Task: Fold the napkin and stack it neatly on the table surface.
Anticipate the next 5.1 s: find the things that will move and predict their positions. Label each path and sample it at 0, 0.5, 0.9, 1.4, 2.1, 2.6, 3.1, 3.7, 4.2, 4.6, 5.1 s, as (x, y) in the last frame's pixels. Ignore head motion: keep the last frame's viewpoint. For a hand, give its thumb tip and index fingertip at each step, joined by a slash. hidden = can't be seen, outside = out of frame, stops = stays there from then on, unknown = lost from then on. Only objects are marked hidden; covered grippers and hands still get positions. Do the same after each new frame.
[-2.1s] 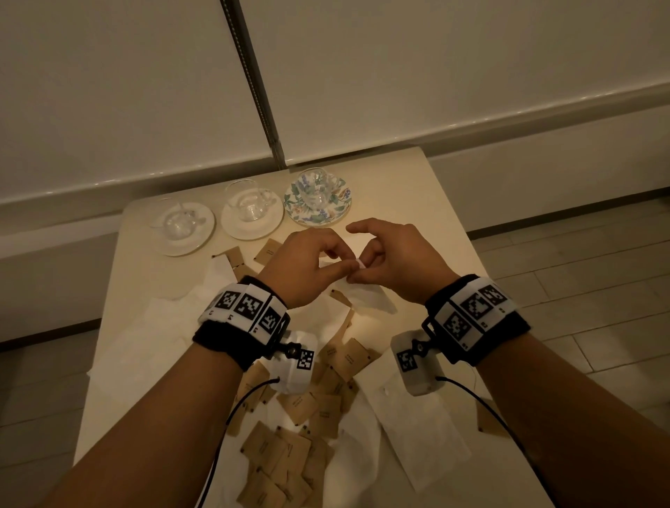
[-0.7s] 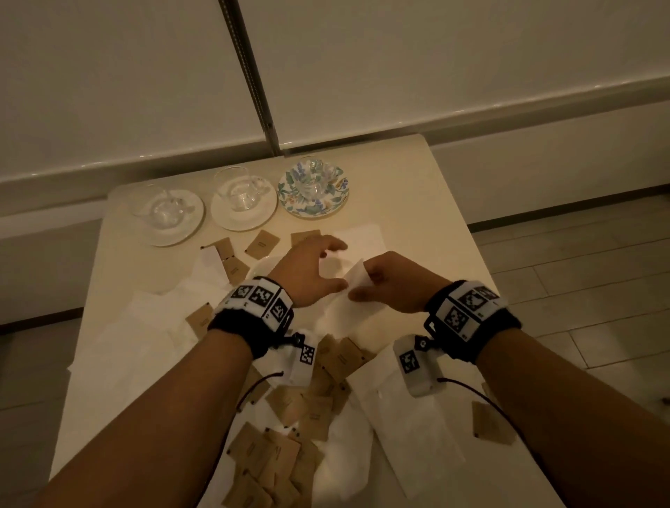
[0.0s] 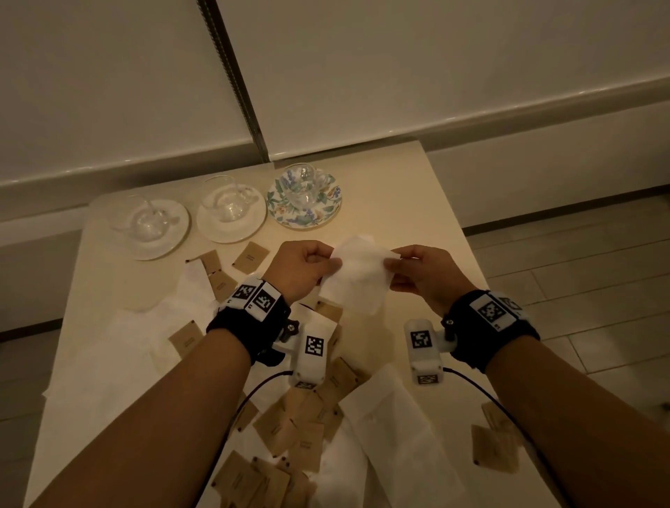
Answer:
white paper napkin: (358, 275) (353, 272) (353, 268) (350, 269) (348, 268) (332, 270) (324, 275) (335, 266) (362, 264) (352, 261) (353, 262)
left hand: (339, 264)/(336, 261) (332, 265)/(328, 260) (336, 261)/(324, 257) (337, 262)/(321, 252) (332, 252)/(325, 249) (327, 254)/(318, 249) (327, 257)/(316, 253) (317, 247)/(305, 245) (337, 261)/(329, 258) (331, 259)/(326, 254) (342, 272)/(345, 253)
right hand: (386, 261)/(387, 259) (378, 267)/(378, 260) (373, 268)/(375, 259) (369, 263)/(371, 255) (369, 251)/(372, 252) (355, 256)/(358, 255) (335, 272)/(335, 249) (353, 261)/(355, 256) (373, 255)/(382, 248) (368, 245)/(370, 237) (348, 269)/(344, 243)

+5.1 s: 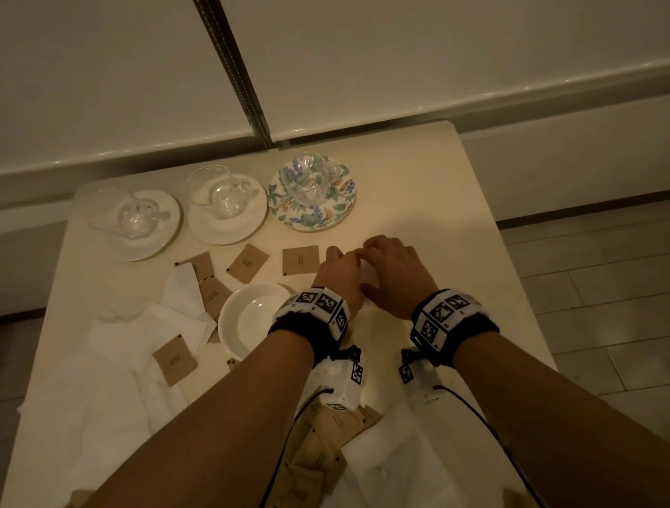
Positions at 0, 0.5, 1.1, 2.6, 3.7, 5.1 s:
white paper napkin: (403, 459) (403, 459) (379, 444) (301, 363) (355, 413) (376, 283)
white paper napkin: hidden hidden hidden (392, 440) (312, 458) (312, 458)
left hand: (352, 286)/(357, 261) (387, 381)/(384, 349) (359, 454)/(357, 450) (267, 395)/(256, 378) (318, 431)/(321, 423) (353, 290)/(348, 300)
right hand: (360, 283)/(356, 250) (397, 419)/(397, 373) (371, 483)/(382, 401) (399, 429)/(394, 435) (392, 440)/(395, 391) (391, 275)/(403, 264)

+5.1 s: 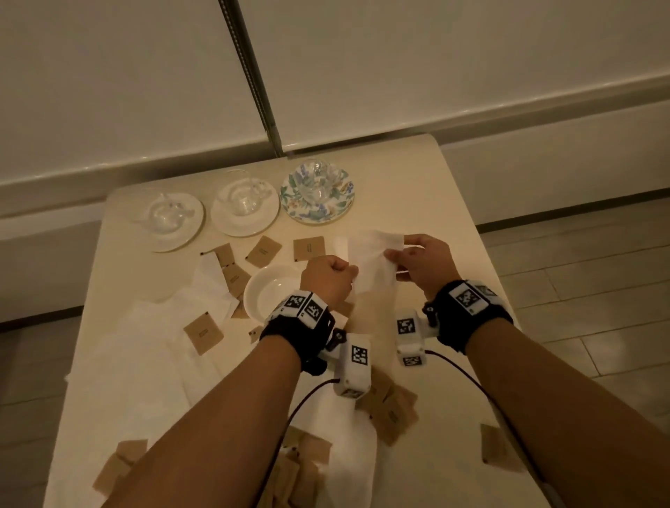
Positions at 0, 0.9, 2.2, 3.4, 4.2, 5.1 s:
white paper napkin: (374, 262) (374, 274) (367, 307) stops
white paper napkin: (322, 403) hidden (332, 363) (336, 347) (335, 343) (337, 331)
left hand: (355, 267)/(352, 274) (364, 291)/(351, 266) (325, 374)/(313, 332) (334, 347)/(334, 344) (322, 347)/(325, 341) (320, 324)/(316, 308)
right hand: (385, 254)/(395, 246) (382, 285)/(393, 266) (348, 334)/(352, 345) (347, 354)/(345, 348) (347, 350)/(351, 361) (359, 329)/(364, 321)

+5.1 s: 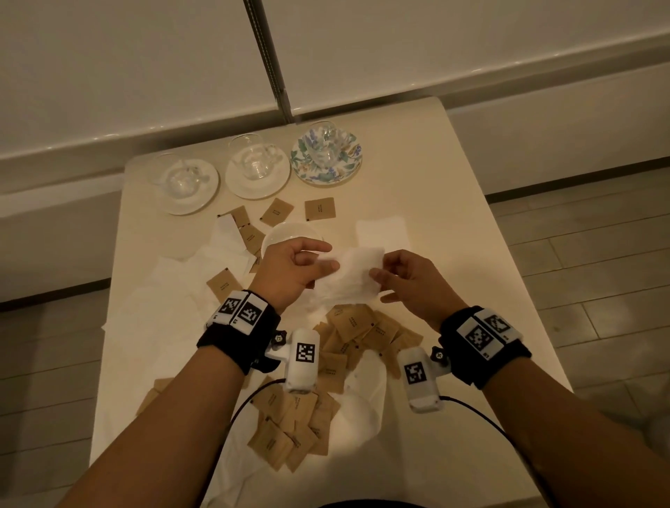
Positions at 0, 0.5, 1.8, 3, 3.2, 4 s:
white paper napkin: (351, 272) (347, 277) (363, 269) (373, 274) (368, 279) (336, 312)
left hand: (336, 265)/(331, 251) (328, 270)/(328, 260) (319, 263)/(322, 268) (348, 278)/(354, 287) (337, 282)/(344, 288) (303, 308)/(294, 318)
right hand: (371, 270)/(375, 265) (374, 272)/(373, 267) (394, 245)/(387, 260) (398, 245)/(385, 266) (392, 257)/(393, 277) (380, 279)/(383, 285)

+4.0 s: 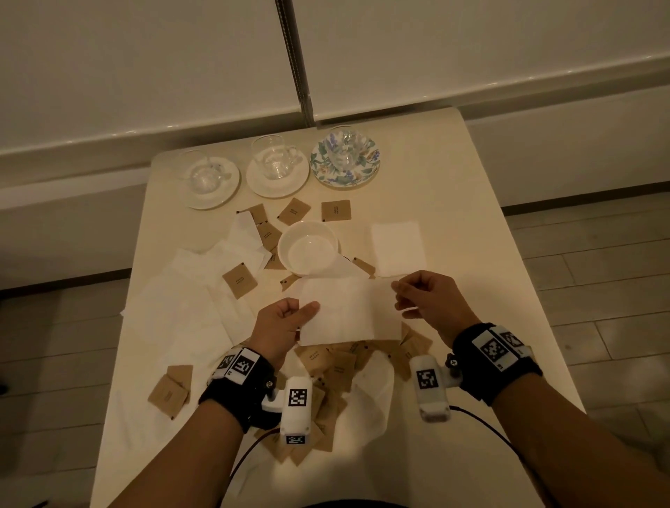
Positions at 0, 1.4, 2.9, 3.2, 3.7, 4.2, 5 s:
white paper napkin: (349, 310) (335, 303) (310, 260) (311, 252) (342, 270) (342, 257) (349, 240)
white paper napkin: hidden hidden (353, 331) (354, 338) (382, 342) stops
left hand: (316, 304)/(306, 314) (301, 315)/(288, 307) (272, 224)/(283, 227) (289, 228)/(300, 235) (324, 264)/(325, 236) (296, 241)/(332, 241) (325, 233)/(322, 210)
right hand: (393, 281)/(396, 286) (370, 278)/(360, 281) (376, 356)/(383, 336) (365, 338)/(369, 292) (365, 257)/(361, 256) (381, 239)/(359, 235) (360, 260)/(359, 232)

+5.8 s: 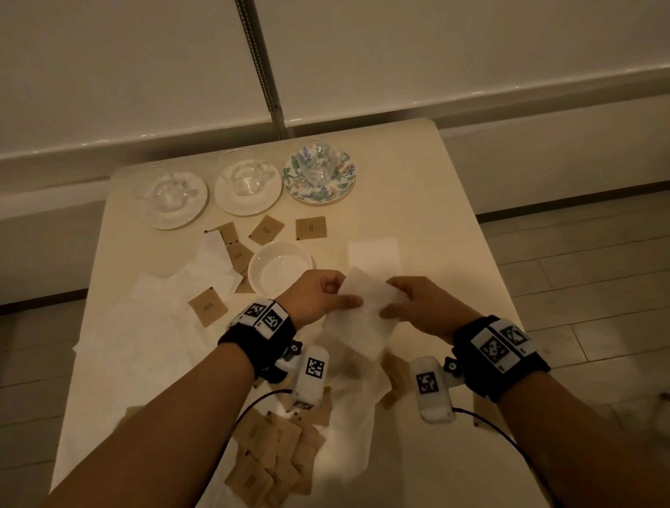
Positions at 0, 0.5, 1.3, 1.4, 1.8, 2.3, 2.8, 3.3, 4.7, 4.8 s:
white paper napkin: (363, 312) (378, 265) (378, 265) (381, 267) (372, 269) stops
white paper napkin: (354, 375) (354, 375) (354, 375) (354, 375) (354, 375) (341, 377) (341, 377) (340, 375) (343, 317) (343, 317)
left hand: (360, 302)/(352, 297) (358, 258)/(352, 263) (359, 284)/(367, 260) (359, 287)/(368, 259) (342, 305)/(351, 296) (331, 374)/(331, 342) (333, 376)/(321, 369) (330, 377)/(321, 395) (321, 305)/(318, 287) (321, 304)/(319, 289)
right hand: (381, 312)/(375, 301) (390, 259)/(398, 245) (385, 285)/(381, 258) (390, 290)/(388, 257) (351, 329)/(357, 320) (348, 354)/(356, 337) (360, 358)/(362, 352) (351, 352)/(359, 361) (370, 302)/(369, 285) (371, 299)/(370, 290)

